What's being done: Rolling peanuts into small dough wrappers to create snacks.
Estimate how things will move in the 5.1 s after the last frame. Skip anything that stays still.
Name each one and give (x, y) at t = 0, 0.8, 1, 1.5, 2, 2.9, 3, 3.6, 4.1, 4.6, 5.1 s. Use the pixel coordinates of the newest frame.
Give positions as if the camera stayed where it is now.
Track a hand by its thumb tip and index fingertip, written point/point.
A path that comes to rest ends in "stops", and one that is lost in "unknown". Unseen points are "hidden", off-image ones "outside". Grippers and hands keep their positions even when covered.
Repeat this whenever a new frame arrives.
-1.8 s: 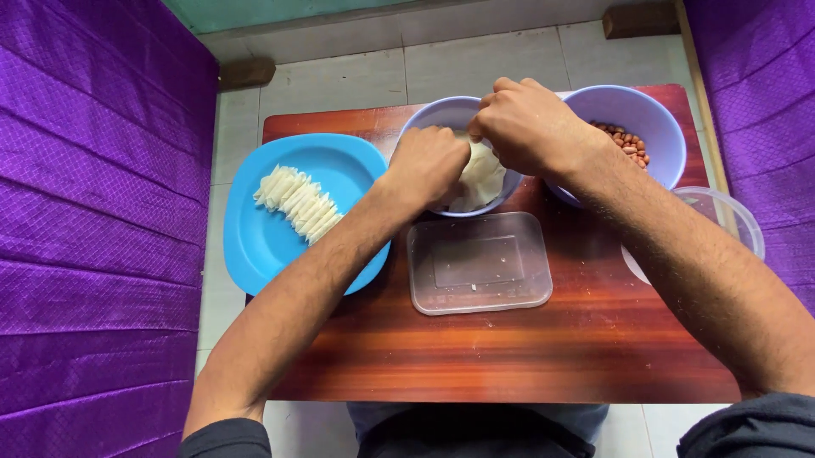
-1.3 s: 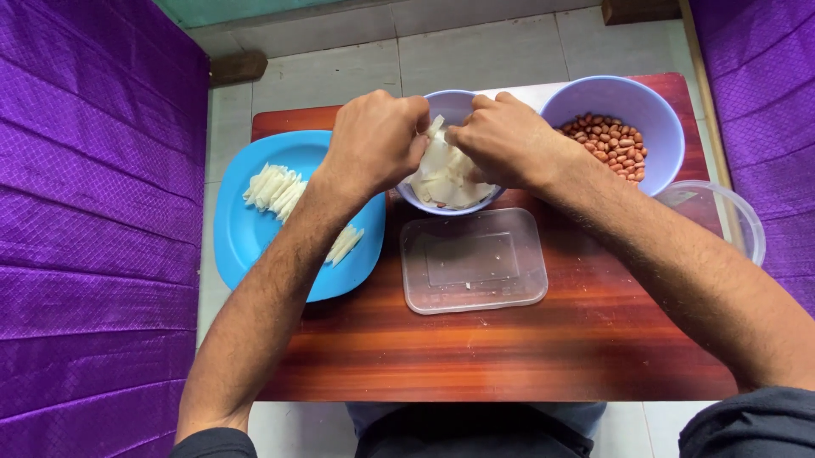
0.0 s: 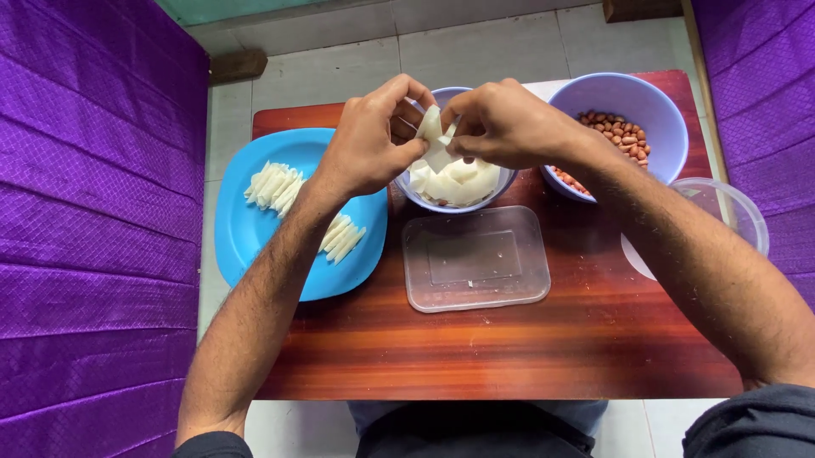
small white dough wrapper: (437, 137) (454, 144) (457, 137) (455, 134) (458, 128) (468, 141) (468, 143) (459, 143) (474, 192) (486, 234) (489, 253)
left hand: (417, 143)/(430, 116) (445, 138)/(443, 111) (446, 135)/(433, 113) (436, 135)/(430, 107) (445, 140)/(449, 129) (458, 157)/(444, 133) (454, 153)/(444, 124) (456, 145)/(457, 142) (471, 208)/(467, 190) (489, 262)/(485, 223) (492, 274)/(485, 228)
right hand: (454, 149)/(443, 141) (464, 136)/(473, 152) (464, 122)/(462, 134) (463, 146)/(458, 142) (469, 132)/(454, 142) (470, 147)/(461, 111) (471, 151)/(464, 118) (477, 146)/(460, 134) (492, 200)/(485, 180) (503, 263)/(492, 254) (497, 275)/(484, 246)

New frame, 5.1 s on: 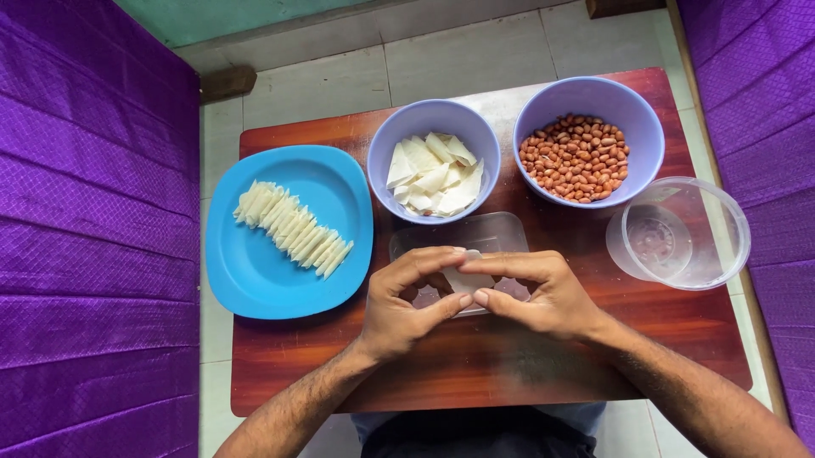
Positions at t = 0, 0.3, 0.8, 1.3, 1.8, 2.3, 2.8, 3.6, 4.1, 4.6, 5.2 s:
small white dough wrapper: (467, 276) (474, 266) (470, 279) (461, 286) (466, 272) (462, 280) (464, 275) (465, 282) (463, 269) (453, 252) (459, 265)
left hand: (471, 298)/(462, 252) (468, 290)/(461, 259) (465, 286)/(454, 247) (462, 287)/(453, 254) (443, 271)/(426, 238) (466, 291)/(456, 255) (455, 280)/(446, 250) (468, 290)/(466, 284) (457, 278)/(460, 270) (444, 272)/(436, 256) (456, 286)/(426, 266)
right hand: (478, 298)/(463, 269) (480, 278)/(471, 260) (471, 284)/(463, 255) (460, 297)/(454, 272) (482, 273)/(479, 247) (470, 284)/(464, 261) (475, 284)/(465, 264) (470, 287)/(469, 285) (477, 274)/(461, 265) (467, 294)/(446, 269) (473, 291)/(456, 253)

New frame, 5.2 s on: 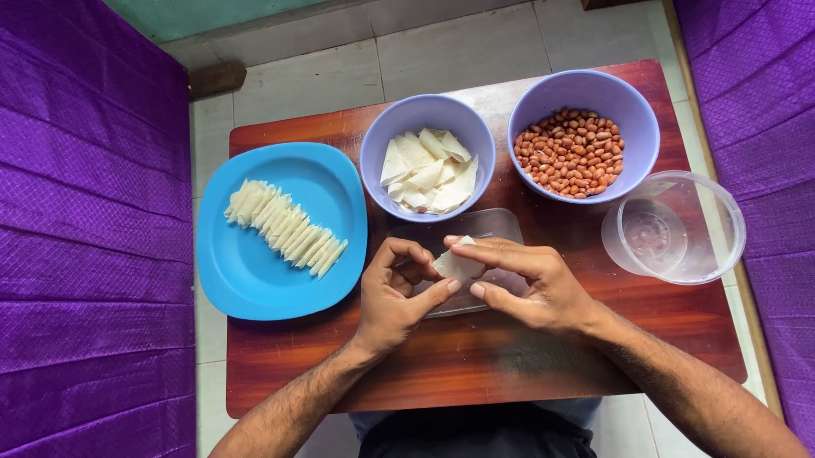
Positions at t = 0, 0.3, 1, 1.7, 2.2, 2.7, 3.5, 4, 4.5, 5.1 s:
small white dough wrapper: (458, 262) (457, 271) (460, 268) (454, 290) (460, 254) (471, 281) (470, 298) stops
clear rectangular plastic lid: (456, 263) (456, 263) (456, 263) (455, 257) (455, 257) (471, 291) (475, 309) stops
left hand: (455, 284)/(424, 264) (463, 285)/(436, 256) (452, 276)/(451, 265) (421, 275)/(439, 276) (450, 282)/(460, 276) (467, 315)/(472, 295) (479, 325)/(475, 302) (467, 301)/(472, 304) (460, 267)/(462, 265) (423, 188)/(436, 177)
right hand: (474, 289)/(455, 250) (471, 276)/(457, 255) (479, 266)/(468, 263) (477, 273)/(469, 277) (487, 258)/(464, 243) (489, 264)/(471, 246) (590, 143)/(572, 132) (576, 159)/(570, 166) (562, 186)/(555, 177) (595, 124)/(578, 133)

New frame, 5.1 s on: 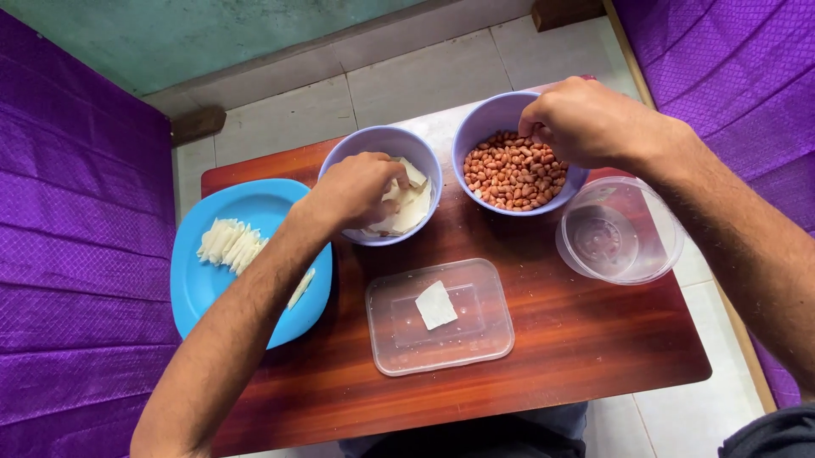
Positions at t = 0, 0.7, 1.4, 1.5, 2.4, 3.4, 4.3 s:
left hand: (390, 204)/(403, 192) (502, 163)/(499, 167) (501, 147)/(495, 143) (502, 149)/(493, 142) (483, 144)/(486, 154) (486, 162)/(487, 151) (502, 153)/(502, 161)
right hand: (542, 130)/(530, 139) (558, 138)/(540, 142) (541, 179)/(541, 168) (536, 170)/(534, 164) (566, 126)/(563, 139) (552, 176)/(554, 168) (567, 136)/(548, 150)

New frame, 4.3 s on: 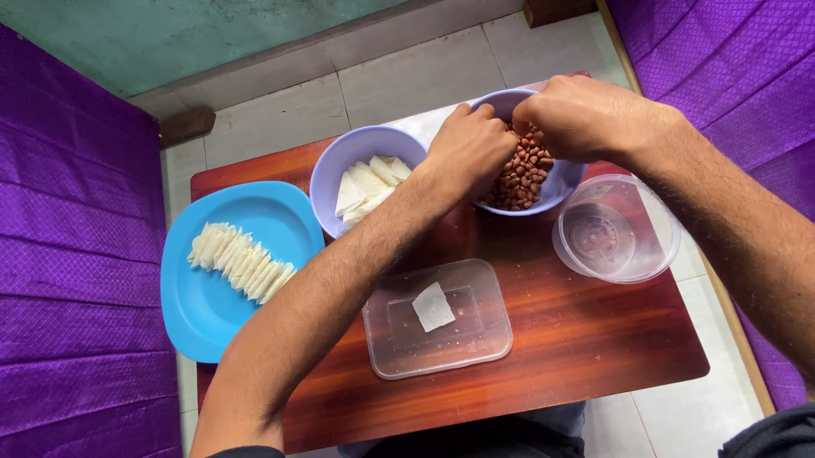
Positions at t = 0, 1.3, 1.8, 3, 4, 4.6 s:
small white dough wrapper: (433, 308) (433, 308) (433, 308) (433, 308) (427, 293) (426, 290)
reddish-brown peanut: hidden hidden hidden (502, 137) (430, 309) (427, 308)
left hand: (493, 152)/(493, 160) (487, 144)/(487, 135) (490, 144)/(484, 134) (492, 116)/(483, 134) (418, 312)/(419, 311) (420, 310)/(421, 309)
right hand: (558, 134)/(539, 148) (531, 154)/(534, 151) (526, 167)/(531, 158) (510, 143)/(501, 142) (445, 313)/(444, 306) (441, 310)/(447, 311)

